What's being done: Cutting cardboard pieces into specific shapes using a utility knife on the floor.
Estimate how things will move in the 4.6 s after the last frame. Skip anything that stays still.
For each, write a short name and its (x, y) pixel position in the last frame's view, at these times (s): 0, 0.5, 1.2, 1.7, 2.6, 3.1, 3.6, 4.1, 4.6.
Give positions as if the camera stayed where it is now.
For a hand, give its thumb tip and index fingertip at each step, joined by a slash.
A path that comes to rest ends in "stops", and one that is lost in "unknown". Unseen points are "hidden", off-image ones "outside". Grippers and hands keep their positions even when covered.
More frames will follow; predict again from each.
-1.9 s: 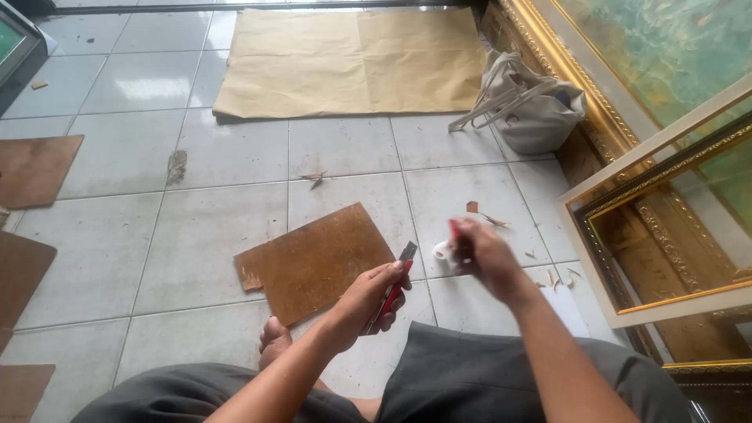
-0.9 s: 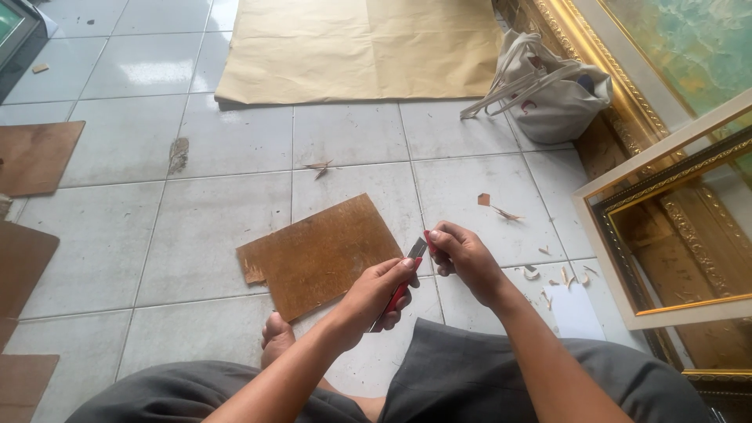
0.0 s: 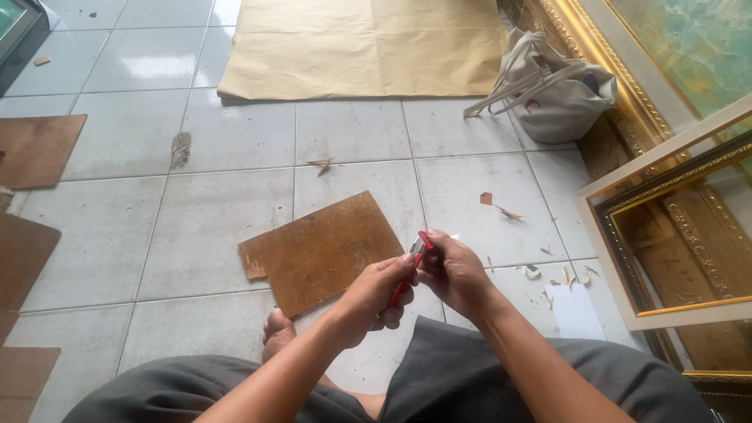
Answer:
red utility knife: (407, 275) (403, 279) (394, 277) (428, 300) (393, 313) (385, 276) (372, 272) (354, 277) (351, 282)
small red triangular piece: (425, 240) (470, 251) (520, 263) (538, 258) (538, 258) (538, 258) (538, 258) (538, 258) hidden
left hand: (411, 253)/(416, 279) (404, 266)/(405, 289) (397, 256)/(405, 278) (408, 263)/(405, 278) (392, 290)/(406, 271) (386, 287)/(386, 263) (368, 276)/(370, 259) (349, 270)/(368, 274) (346, 260)/(361, 273)
right hand: (429, 228)/(429, 244) (424, 244)/(430, 254) (525, 226)/(548, 238) (427, 284)/(438, 274) (394, 291)/(391, 283) (383, 265)/(381, 293) (355, 272)/(378, 290) (469, 199)/(481, 208) (512, 264)/(524, 258)

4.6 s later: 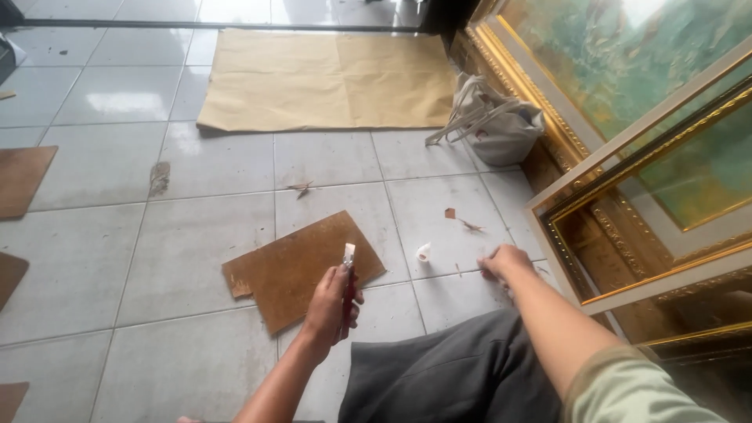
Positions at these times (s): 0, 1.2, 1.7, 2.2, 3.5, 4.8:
red utility knife: (349, 286) (366, 275) (365, 274) (365, 276) (365, 283) (359, 295)
left hand: (345, 265)/(357, 277) (365, 274)/(376, 278) (363, 274)/(375, 279) (364, 274)/(374, 282) (366, 279)/(373, 291) (360, 270)/(370, 281)
right hand: (480, 269)/(490, 264) (389, 247)/(385, 242) (384, 250)/(382, 243) (384, 250)/(385, 244) (375, 257)/(375, 266) (389, 251)/(387, 255)

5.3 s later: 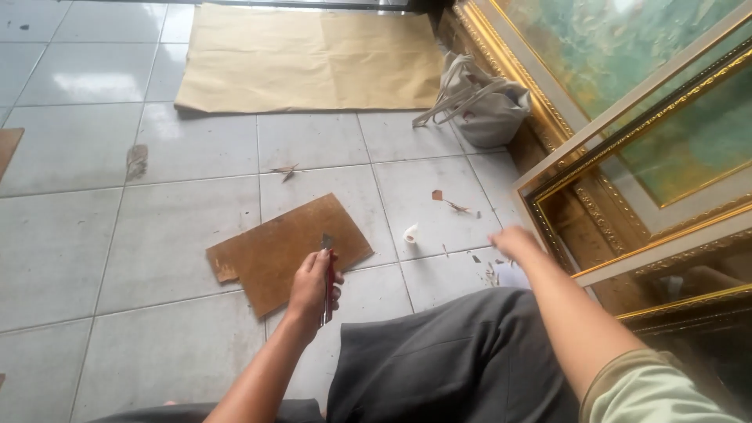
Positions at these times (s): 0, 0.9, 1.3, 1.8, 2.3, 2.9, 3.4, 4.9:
red utility knife: (328, 277) (308, 238) (211, 203) (236, 150) (270, 161) (325, 237) (334, 220) (365, 231)
small red triangular piece: (409, 238) (469, 234) stops
reddish-brown rectangular board: (7, 148) (7, 148) (7, 148) outside (84, 91) (124, 166) (172, 181) (161, 244)
left hand: (323, 250)/(334, 258) (280, 201)/(307, 205) (108, 249)/(103, 248) (147, 151)/(145, 118) (247, 173)/(222, 152) (239, 225)/(225, 202) (211, 220)/(181, 217) (119, 251)/(37, 263)
right hand: (493, 243)/(499, 247) (288, 209)/(292, 216) (182, 206)/(191, 196) (235, 162)/(244, 161) (261, 170)/(268, 173) (327, 243)/(327, 248) (330, 226)/(329, 219) (359, 241)/(367, 238)

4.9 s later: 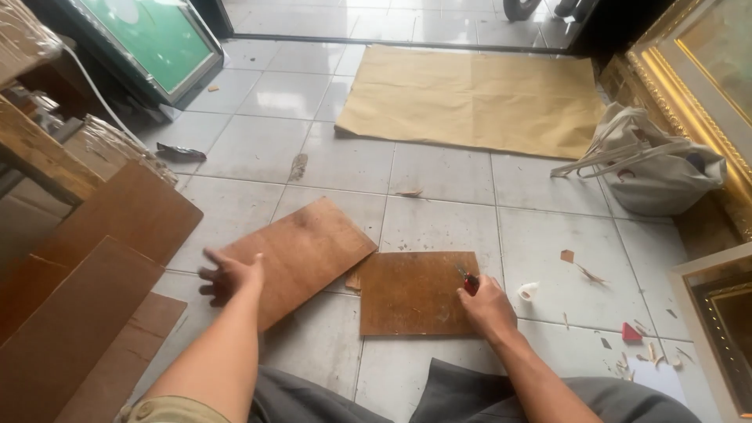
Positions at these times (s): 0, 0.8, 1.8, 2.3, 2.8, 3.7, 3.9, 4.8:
red utility knife: (470, 283) (565, 241) (466, 279) (470, 276) (467, 276) (469, 284) (472, 272) (422, 248)
brown board with notched corner: (418, 294) (475, 233) (376, 280) (352, 265) (346, 263) (382, 284) stops
reddish-brown rectangular board: (294, 258) (329, 258) (414, 306) stops
left hand: (259, 253)/(207, 251) (365, 287)/(352, 257) (399, 324)/(394, 272) (384, 292)/(376, 275) (374, 282)/(371, 275) (419, 326)/(417, 283) (422, 324)/(417, 283) (419, 323)/(406, 276)
right hand: (462, 292)/(470, 291) (545, 214)/(549, 217) (464, 292)/(464, 273) (463, 289)/(471, 270) (452, 296)/(468, 272) (456, 284)/(463, 275) (456, 263)/(465, 262) (414, 248)/(428, 261)

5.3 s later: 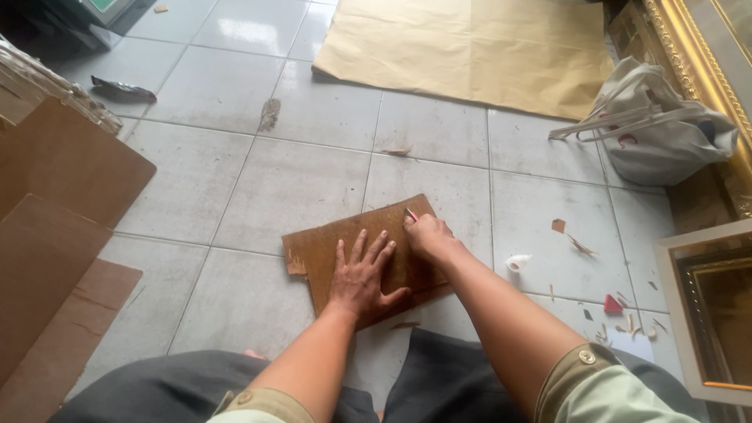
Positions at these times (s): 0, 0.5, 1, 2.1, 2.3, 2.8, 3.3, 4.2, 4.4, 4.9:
red utility knife: (414, 219) (424, 250) (431, 270) (473, 274) (467, 271) (463, 273) (425, 217) (419, 226) (427, 250) (444, 298)
brown board with notched corner: (364, 254) (367, 262) (367, 266) (374, 257) (379, 259) (374, 258) (370, 250) (366, 254) (367, 259) (372, 264)
left hand: (406, 293)/(394, 245) (409, 298)/(393, 250) (407, 298)/(393, 251) (411, 295)/(395, 245) (391, 276)/(365, 243) (391, 288)/(376, 238) (405, 294)/(403, 256) (404, 292)/(400, 258) (407, 295)/(402, 261) (407, 298)/(403, 265)
right hand: (406, 220)/(421, 233) (414, 253)/(430, 266) (424, 273)/(440, 287) (466, 276)/(471, 290) (457, 282)/(480, 271) (472, 292)/(479, 272) (423, 217)/(422, 237) (406, 228)/(425, 241) (416, 255)/(433, 269) (436, 304)/(451, 318)

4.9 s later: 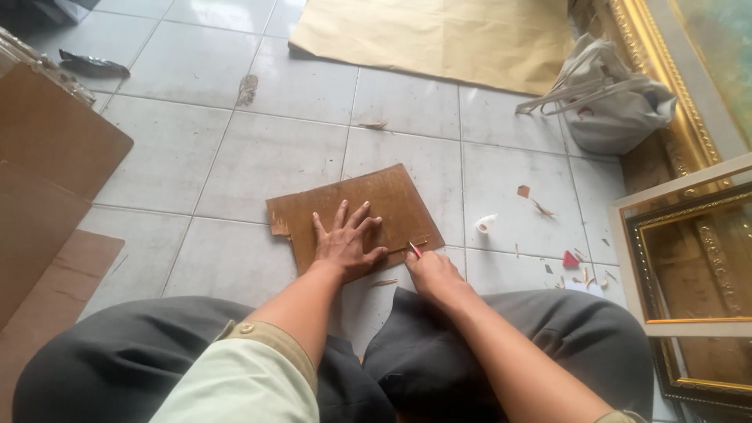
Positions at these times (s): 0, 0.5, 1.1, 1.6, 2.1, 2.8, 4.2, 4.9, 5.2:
red utility knife: (416, 251) (432, 250) (391, 173) (389, 173) (390, 177) (415, 248) (440, 201) (437, 211) (435, 210)
brown board with notched corner: (349, 222) (347, 223) (346, 211) (344, 211) (348, 215) (353, 231) (355, 187) (277, 203) (305, 205)
narrow brown board strip: hidden hidden hidden hidden hidden hidden (426, 191) (438, 184) (459, 169)
left hand: (382, 251)/(379, 223) (379, 252)/(376, 224) (382, 246)/(377, 215) (381, 246)/(377, 215) (382, 249)/(377, 220) (389, 263)/(383, 234) (341, 189)/(320, 192) (240, 200)/(240, 236) (272, 192)/(264, 226)
right hand: (408, 255)/(423, 271) (430, 254)/(434, 274) (385, 174)/(395, 189) (381, 173)/(394, 188) (381, 177)/(397, 190) (407, 249)/(421, 265) (422, 212)/(432, 205) (430, 212)/(428, 211) (432, 215)/(434, 205)

